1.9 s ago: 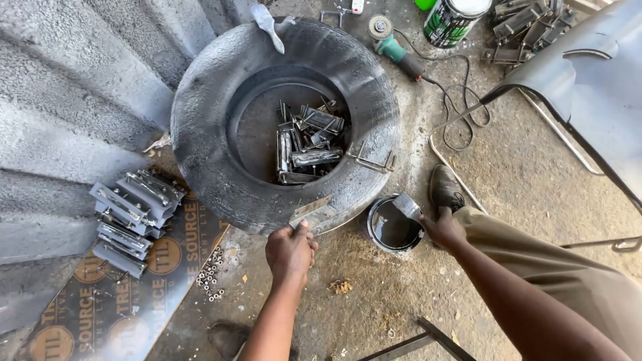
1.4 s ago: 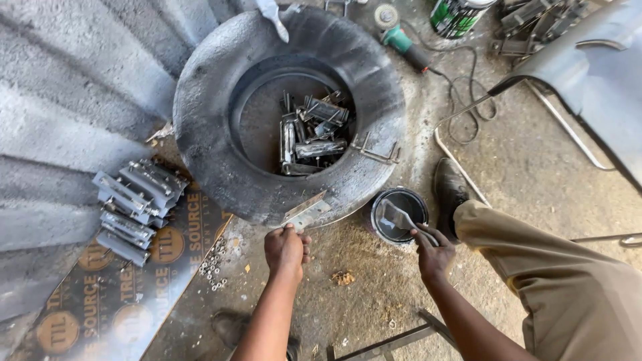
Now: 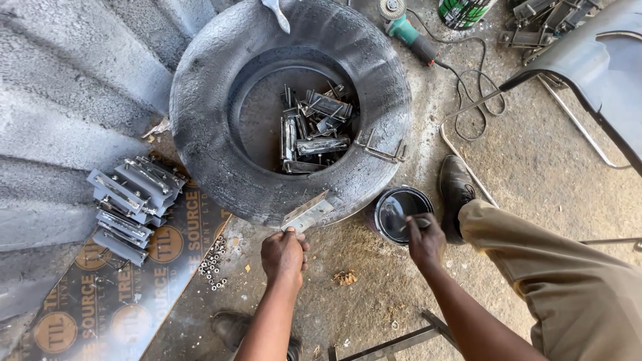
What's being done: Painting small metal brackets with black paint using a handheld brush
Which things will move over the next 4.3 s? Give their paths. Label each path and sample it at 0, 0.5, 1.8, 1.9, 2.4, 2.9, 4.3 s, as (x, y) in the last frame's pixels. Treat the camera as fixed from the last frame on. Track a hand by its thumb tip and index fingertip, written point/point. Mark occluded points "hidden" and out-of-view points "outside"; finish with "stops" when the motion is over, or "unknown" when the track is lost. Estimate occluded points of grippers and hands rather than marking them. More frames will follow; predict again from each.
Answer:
paint-covered paintbrush: (409, 220) (402, 198) (355, 205) (333, 216) (356, 200) (332, 201) (315, 208)
metal angle bracket with holes: (309, 213) (308, 217) (304, 221) (304, 221) (302, 219) (292, 214) (291, 211)
left hand: (290, 231)/(302, 238) (290, 235)/(303, 243) (287, 238)/(297, 243) (286, 239)/(296, 245) (284, 236)/(294, 244) (279, 230)/(294, 234) (277, 228)/(290, 234)
right hand: (408, 218)/(412, 219) (419, 195)/(423, 202) (370, 195)/(370, 203) (343, 202)/(345, 210) (370, 193)/(371, 196) (340, 197)/(340, 201) (326, 216)/(324, 215)

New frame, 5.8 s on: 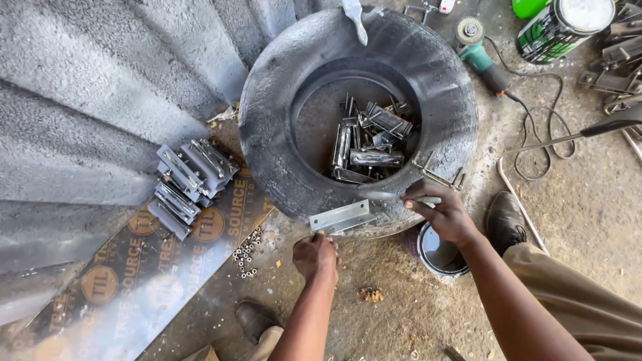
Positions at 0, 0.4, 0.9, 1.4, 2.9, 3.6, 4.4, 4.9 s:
paint-covered paintbrush: (399, 198) (378, 210) (354, 206) (329, 199) (400, 199) (466, 244) (443, 248) (449, 222)
metal angle bracket with holes: (341, 218) (340, 216) (342, 215) (339, 216) (345, 212) (364, 220) (359, 235) (359, 226)
left hand: (317, 232)/(332, 240) (319, 230)/(332, 236) (323, 228)/(335, 237) (323, 226)/(335, 234) (326, 225)/(335, 232) (361, 229)/(356, 236) (360, 238)/(358, 231) (345, 249)/(345, 245)
right hand: (404, 204)/(402, 201) (382, 215)/(380, 212) (358, 207)/(357, 206) (335, 201)/(332, 200) (410, 205)/(408, 203) (478, 240)/(478, 247) (443, 244)/(446, 245) (474, 215)/(469, 222)

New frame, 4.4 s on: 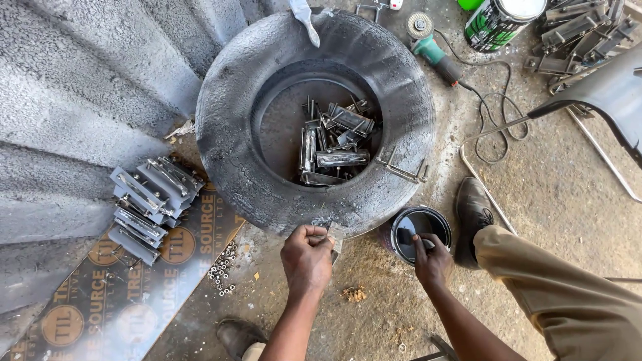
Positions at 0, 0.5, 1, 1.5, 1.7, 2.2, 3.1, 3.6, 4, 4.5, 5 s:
paint-covered paintbrush: (415, 240) (417, 214) (359, 224) (370, 206) (368, 216) (378, 209) (353, 231) (344, 237) (399, 226) (417, 241) (414, 236)
metal angle bracket with holes: (329, 239) (330, 229) (333, 225) (329, 227) (329, 231) (330, 229) (332, 223) (333, 222) (329, 226) (330, 233) (331, 235)
left hand: (330, 241)/(328, 235) (318, 254)/(318, 249) (313, 256)/(315, 254) (301, 260)/(310, 255) (300, 260)/(311, 256) (303, 257)/(311, 255) (303, 257)/(311, 255) (299, 253)/(310, 255) (306, 254)/(311, 254) (306, 253)/(313, 257) (311, 254)/(318, 254)
right hand: (415, 236)/(418, 236) (440, 204)/(436, 212) (370, 207)/(370, 221) (373, 199)/(373, 208) (373, 215)/(373, 229) (382, 209)/(384, 215) (362, 218)/(366, 236) (349, 227)/(358, 243) (418, 213)/(410, 224) (415, 237)/(418, 241) (412, 236)/(417, 242)

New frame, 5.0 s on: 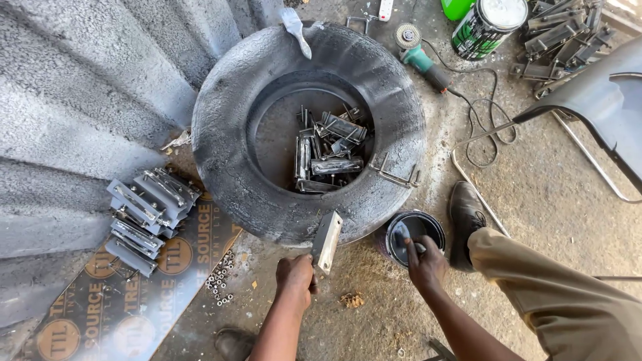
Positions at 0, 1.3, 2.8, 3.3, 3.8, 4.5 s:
paint-covered paintbrush: (409, 241) (342, 239) (348, 228) (352, 247) (344, 237) (344, 250)
metal angle bracket with holes: (327, 242) (318, 234) stops
left hand: (308, 261)/(315, 261) (295, 257)/(306, 260) (291, 265)/(303, 259) (292, 258)/(309, 260) (298, 258)/(309, 260) (297, 256)/(311, 260)
right hand: (407, 241)/(413, 247) (349, 227)/(355, 234) (353, 224)/(357, 231) (364, 226)/(367, 235) (360, 218)/(359, 231) (353, 227)/(357, 240)

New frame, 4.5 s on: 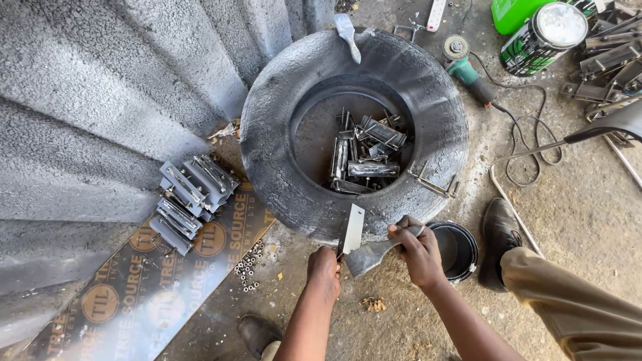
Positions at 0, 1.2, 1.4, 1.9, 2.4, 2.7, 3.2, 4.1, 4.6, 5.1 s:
paint-covered paintbrush: (381, 249) (374, 220) (391, 181) (375, 238) (376, 206) (370, 220) (454, 230) (458, 235) (461, 239) hidden
metal angle bracket with holes: (352, 230) (350, 231) (351, 234) (351, 233) (356, 229) (358, 229) (354, 229) (363, 226) (376, 207) (388, 199)
square metal U-bolt: (433, 187) (433, 187) (433, 187) (433, 187) (433, 187) (433, 187) (433, 187) (433, 187) (427, 202) (413, 233)
left hand: (330, 251)/(343, 256) (326, 253)/(338, 254) (325, 254)/(339, 257) (325, 253)/(335, 256) (341, 255)/(344, 259) (339, 256)/(344, 256) (341, 256)/(338, 257) (340, 248)/(347, 253) (348, 224)/(353, 230) (355, 216)/(358, 222)
right hand: (392, 227)/(395, 240) (388, 203)/(388, 212) (393, 173)/(396, 180) (388, 224)/(391, 228) (381, 195)/(384, 192) (377, 210)/(382, 217) (482, 231)/(478, 242) (439, 200)/(448, 182) (445, 212)/(440, 214) (432, 227)/(428, 229)

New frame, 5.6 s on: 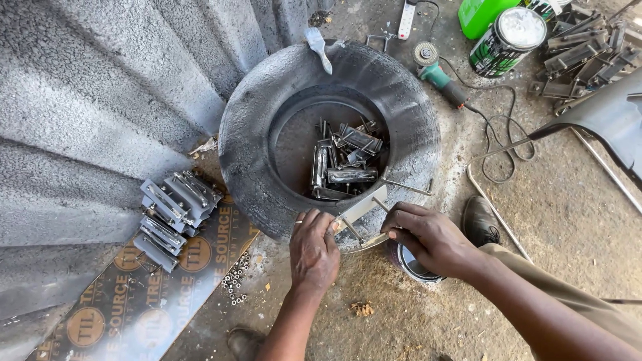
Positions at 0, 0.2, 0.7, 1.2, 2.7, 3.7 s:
metal angle bracket with holes: (361, 208) (363, 210) (357, 196) (357, 199) (378, 236) (287, 255)
square metal U-bolt: (374, 240) (372, 244) (374, 232) (374, 231) (391, 230) (316, 280)
left hand: (331, 224)/(334, 232) (328, 225)/(336, 232) (323, 221)/(330, 228) (321, 218)/(329, 225) (381, 256)/(384, 252) (299, 268)/(297, 272)
right hand: (390, 231)/(389, 234) (389, 237)/(387, 240) (388, 230)/(381, 226) (387, 225)/(384, 223) (383, 210)/(388, 214) (318, 243)/(323, 250)

